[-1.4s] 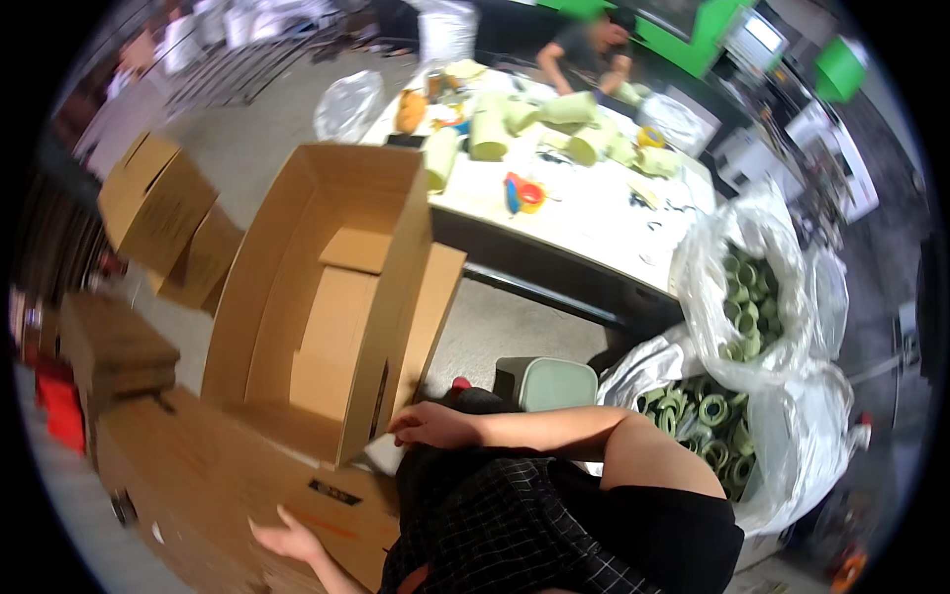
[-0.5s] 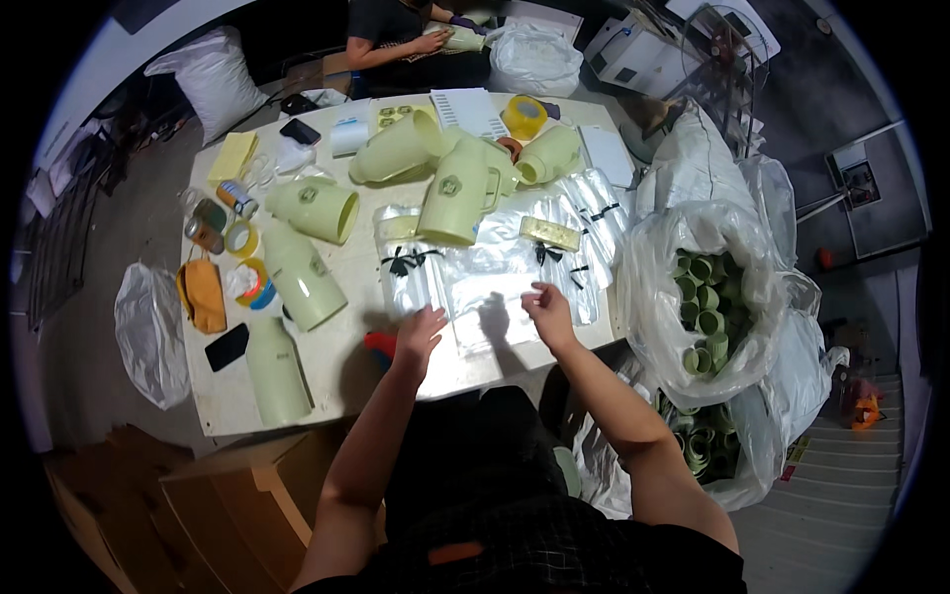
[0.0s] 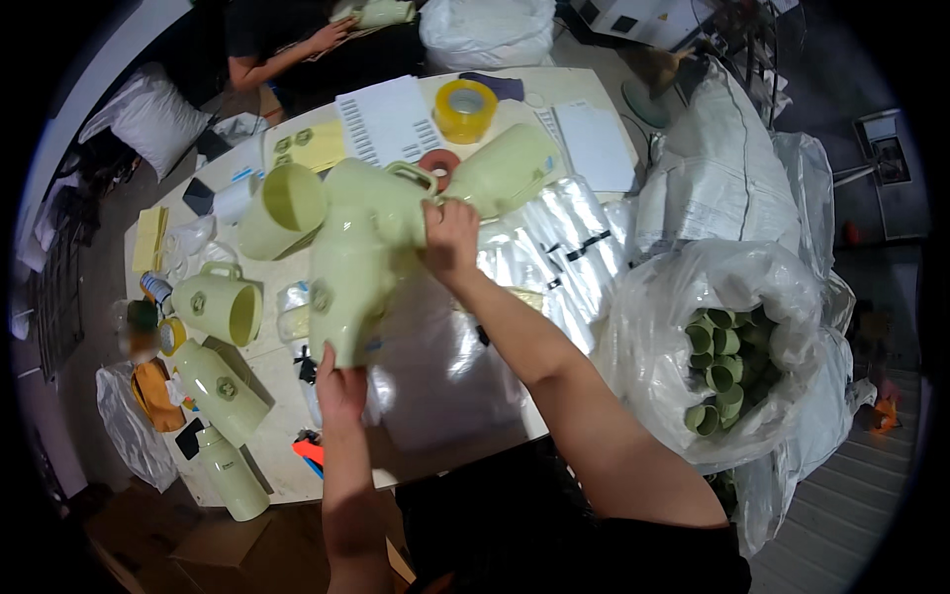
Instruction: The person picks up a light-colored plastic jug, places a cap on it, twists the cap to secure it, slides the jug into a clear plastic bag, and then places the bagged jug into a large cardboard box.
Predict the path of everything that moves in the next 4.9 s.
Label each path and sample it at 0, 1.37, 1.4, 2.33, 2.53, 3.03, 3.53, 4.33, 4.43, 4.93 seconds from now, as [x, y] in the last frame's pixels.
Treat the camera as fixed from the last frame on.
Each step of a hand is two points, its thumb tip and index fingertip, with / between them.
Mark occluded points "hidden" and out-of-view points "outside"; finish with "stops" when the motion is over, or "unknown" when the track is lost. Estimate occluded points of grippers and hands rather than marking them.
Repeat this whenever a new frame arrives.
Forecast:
large open cardboard box: [252, 552] [252, 552] [252, 552] [252, 552] [252, 552] [307, 579] [313, 573] outside outside outside
pale green plastic jug: [350, 282] [536, 291] [532, 290] [464, 330] [471, 336] [471, 336] [471, 336] [461, 326] [451, 322] [543, 472]
pale green plastic jug: [282, 209] [328, 277] [331, 305] [408, 428] stops
pale green jug with emblem: [218, 304] [218, 304] [218, 304] [275, 355] [274, 391] stops
pale green plastic jug: [389, 200] [590, 275] stops
left hand: [324, 343]/[340, 323] [378, 263]/[373, 259] [383, 287]/[376, 282] [292, 398]/[276, 372] [312, 479]/[280, 465] outside [350, 575]/[326, 566] [412, 554]/[391, 562] [410, 558]/[390, 566] [476, 475]/[469, 451]
right hand: [433, 235]/[429, 203] [527, 214]/[531, 187] [522, 211]/[525, 184] [505, 396]/[488, 377] [496, 400]/[476, 366] [519, 423]/[508, 397] [553, 478]/[559, 463] [470, 387]/[518, 356] [466, 385]/[508, 353] [600, 486]/[609, 469]

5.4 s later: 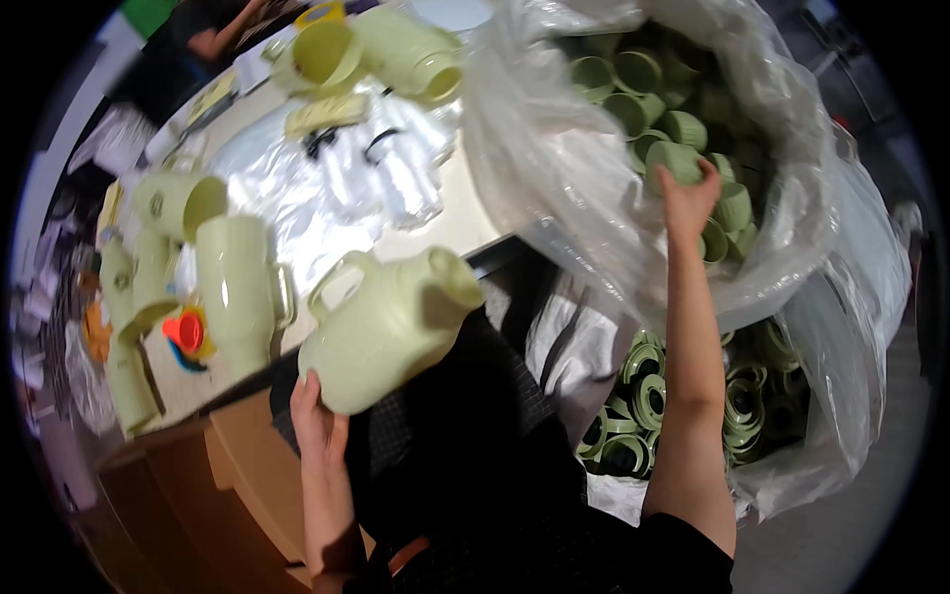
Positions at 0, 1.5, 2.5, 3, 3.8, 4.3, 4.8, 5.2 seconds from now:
pale green plastic jug: [386, 330] [417, 413] [427, 440] [443, 434] [429, 422] [429, 422] [429, 422] [377, 432]
green cup-shaped cap: [672, 165] [420, 489] hidden hidden hidden hidden [388, 491] hidden
green ring-shaped base cap: hidden [622, 385] [457, 396] [472, 400] [442, 386] [442, 386] [442, 386] [355, 390]
clear plastic bag: hidden hidden hidden hidden [334, 255] [364, 309] [402, 333] [347, 413]
left hand: [310, 371]/[322, 349] [382, 456]/[368, 424] [405, 482]/[386, 449] [408, 483]/[394, 458] [328, 252]/[351, 259] [345, 318]/[365, 316] [360, 357]/[349, 343] [378, 506]/[348, 492]
right hand: [654, 168]/[692, 160] [614, 389]/[615, 375] [461, 449]/[435, 388] [447, 317]/[437, 323] [398, 295]/[403, 292] [416, 289]/[414, 292] [498, 293]/[498, 293] [436, 479]/[417, 440]

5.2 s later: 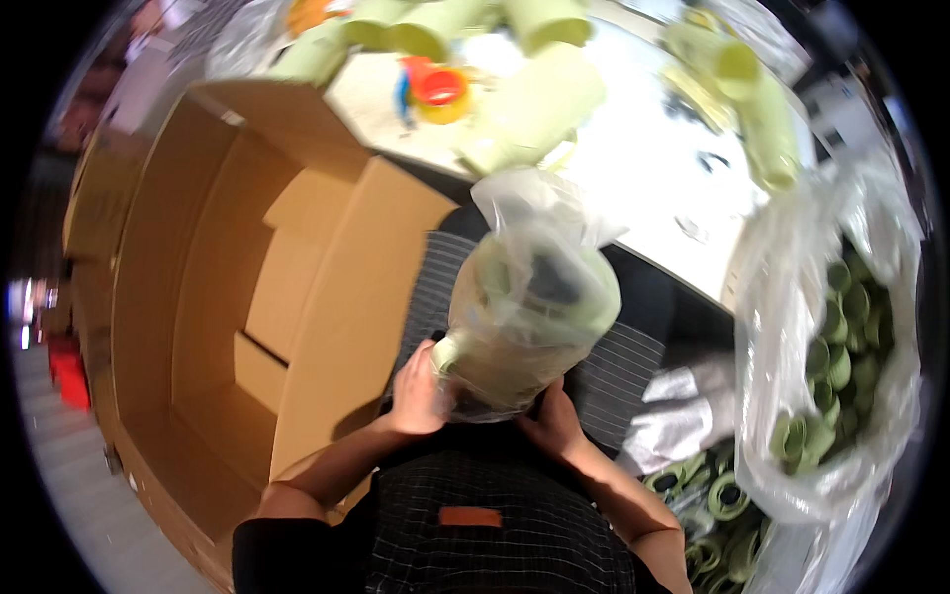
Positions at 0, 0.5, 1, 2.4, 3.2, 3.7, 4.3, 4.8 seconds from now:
pale green plastic jug: [517, 327] [283, 418] [268, 427] stops
pale green plastic jug: [534, 111] [534, 111] [524, 105] [615, 301] [598, 377] [591, 386] [577, 383] [574, 382]
green cup-shaped cap: hidden hidden hidden [682, 327] [503, 407] hidden hidden hidden
green ring-shaped base cap: hidden hidden hidden hidden hidden [611, 495] [638, 386] [642, 388]
clear plastic bag: [527, 290] [284, 410] [269, 423] stops
left hand: [446, 380]/[442, 344] [266, 408]/[266, 399] [280, 352]/[265, 314] [513, 254]/[530, 249] [592, 328]/[614, 286] [521, 383]/[546, 357] [522, 382]/[541, 361] [522, 388]/[542, 366]
right hand: [510, 407]/[533, 364] [434, 335]/[439, 281] [532, 113]/[547, 119] [724, 335]/[707, 300] [641, 476]/[646, 469] [629, 498]/[632, 489] [605, 445]/[630, 386] [605, 448]/[635, 390]

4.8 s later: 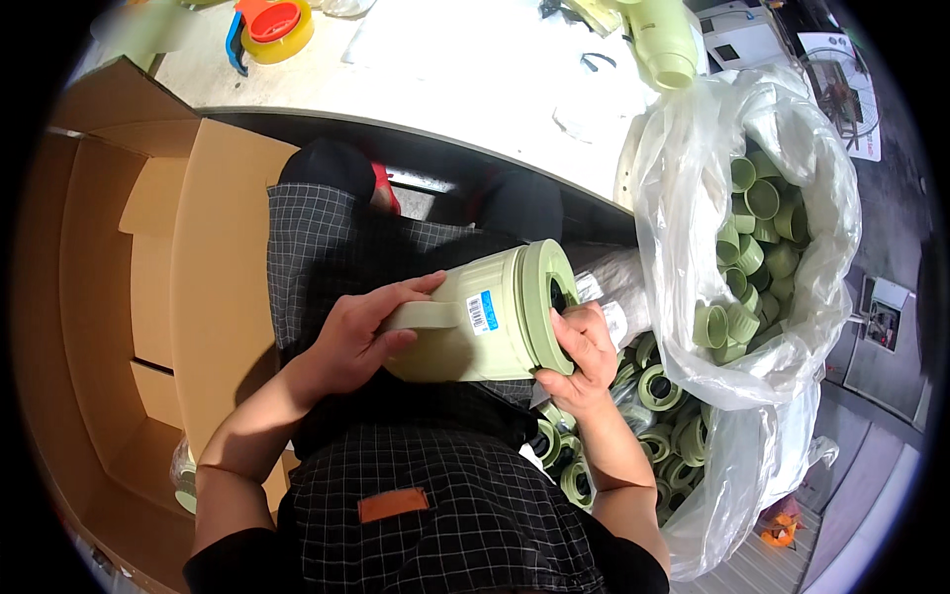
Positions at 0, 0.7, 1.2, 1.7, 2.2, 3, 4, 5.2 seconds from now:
pale green plastic jug: [472, 316] [475, 296] [499, 274] [514, 266] [514, 266] [514, 266] [155, 414] hidden
pale green plastic jug: outside outside outside outside outside outside outside [418, 325]
green cup-shaped cap: hidden hidden [395, 300] hidden hidden [396, 329] [143, 457] hidden
green ring-shaped base cap: [552, 306] [538, 284] [540, 278] [539, 279] [539, 279] [539, 279] hidden hidden
clear plastic bag: hidden hidden [485, 49] [519, 89] [515, 107] [520, 188] [162, 401] hidden
left hand: [414, 335]/[430, 304] [423, 356]/[429, 289] [465, 76]/[462, 75] [526, 111]/[521, 126] [503, 91]/[506, 104] [450, 193]/[445, 160] [178, 424]/[179, 424] [363, 269]/[370, 268]
right hand: [527, 381]/[545, 310] [529, 312]/[543, 255] [531, 302]/[535, 217] [516, 143]/[519, 138] [503, 157]/[510, 160] [582, 241]/[582, 241] [369, 331]/[348, 303] [648, 235]/[676, 224]

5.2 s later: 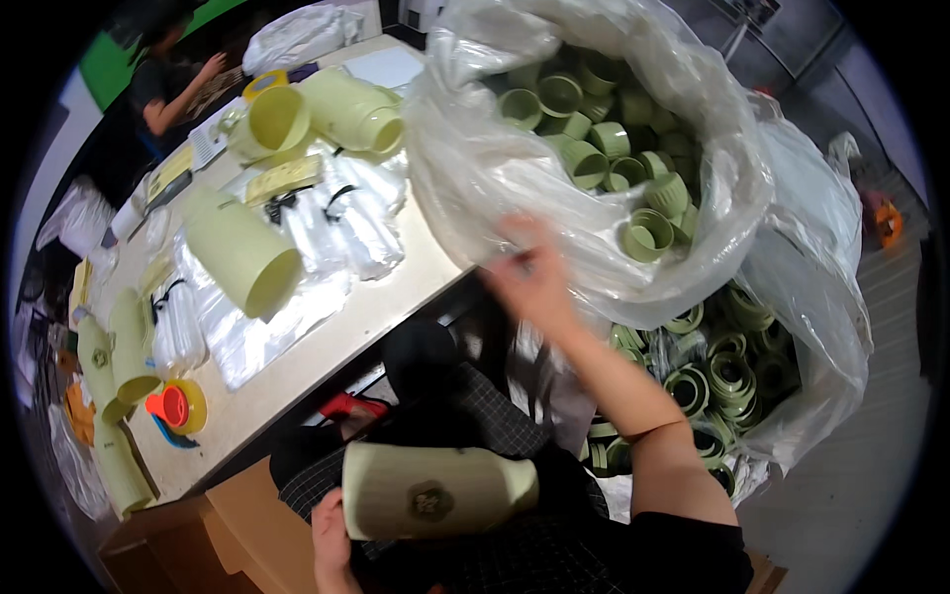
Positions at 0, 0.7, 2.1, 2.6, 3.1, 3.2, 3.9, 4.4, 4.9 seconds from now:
pale green plastic jug: [435, 493] [373, 477] [421, 472] [423, 471] [412, 496] [412, 497] [427, 480] [418, 461] [418, 461]
green ring-shaped base cap: hidden hidden hidden [648, 403] [428, 462] [428, 468] [446, 447] [418, 424] [418, 424]
clear plastic bag: hidden hidden hidden hidden hidden hidden hidden [285, 308] [319, 355]
left hand: [356, 504]/[361, 498] [313, 506]/[317, 486] [408, 480]/[392, 450] [392, 476]/[385, 449] [397, 509]/[392, 482] [402, 509]/[392, 484] [416, 548]/[391, 525] [268, 305]/[275, 311] [320, 371]/[336, 373]
right hand: [490, 283]/[495, 248] [481, 406]/[444, 354] [616, 414]/[621, 377] [632, 382]/[634, 377] [483, 499]/[445, 447] [479, 499]/[442, 449] [397, 388]/[415, 418] [381, 365]/[381, 381] [381, 348]/[374, 336]

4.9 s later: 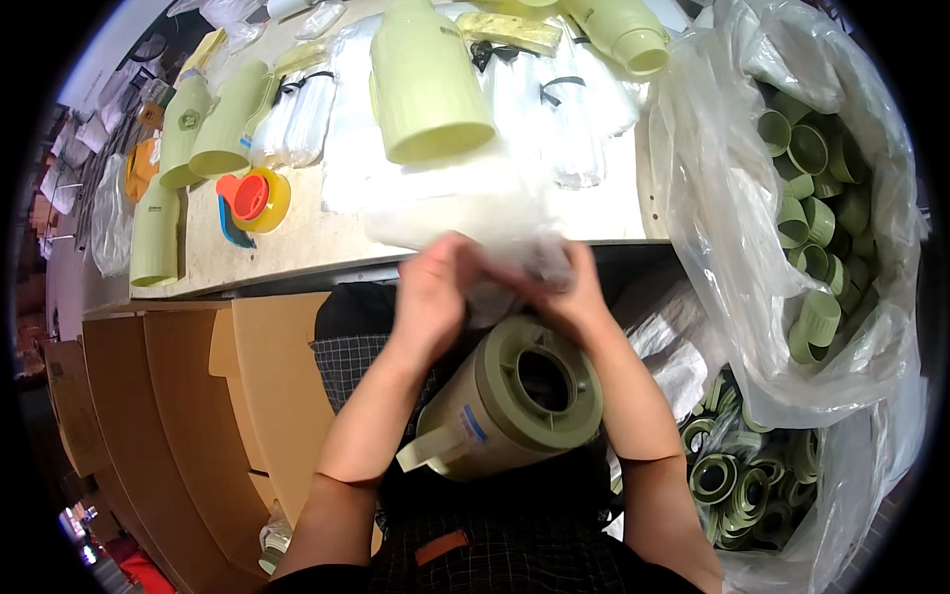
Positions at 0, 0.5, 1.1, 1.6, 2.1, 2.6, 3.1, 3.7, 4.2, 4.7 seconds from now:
pale green plastic jug: [502, 404] [473, 398] [222, 513] [267, 520] [261, 523] [253, 527] stops
pale green plastic jug: [427, 85] [427, 85] [427, 85] [419, 121] [524, 430] [495, 353] [433, 406] [515, 402] [495, 402] [457, 463]
green cup-shaped cap: hidden hidden [220, 561] [251, 539] [248, 541] stops
green cup-shaped cap: hidden hidden hidden hidden hidden [779, 302] [666, 381] [449, 470] [434, 472] [424, 464]
green ring-shaped base cap: [545, 382] [499, 373] [220, 483] hidden hidden hidden hidden hidden hidden hidden
green ring-shaped base cap: hidden hidden hidden hidden hidden hidden hidden hidden [678, 464] [546, 406]
clear plastic bag: [482, 235] [498, 348] [216, 512] [267, 515] [260, 518] [252, 522] stops
left hand: [462, 249]/[479, 261] [422, 449]/[394, 410] [230, 520]/[225, 501] [270, 496]/[258, 479] [424, 360]/[427, 316] [383, 354]/[406, 336] [390, 464]/[388, 409] [432, 408]/[440, 373] [418, 416]/[431, 388] [436, 441]/[449, 409]
right hand: [534, 261]/[536, 245] [526, 425]/[529, 399] [396, 489]/[353, 463] [508, 158]/[504, 159] [543, 277]/[525, 275] [786, 314]/[806, 298] [553, 457]/[572, 414] [669, 428]/[668, 406] [681, 458]/[693, 441] [549, 486]/[538, 415]

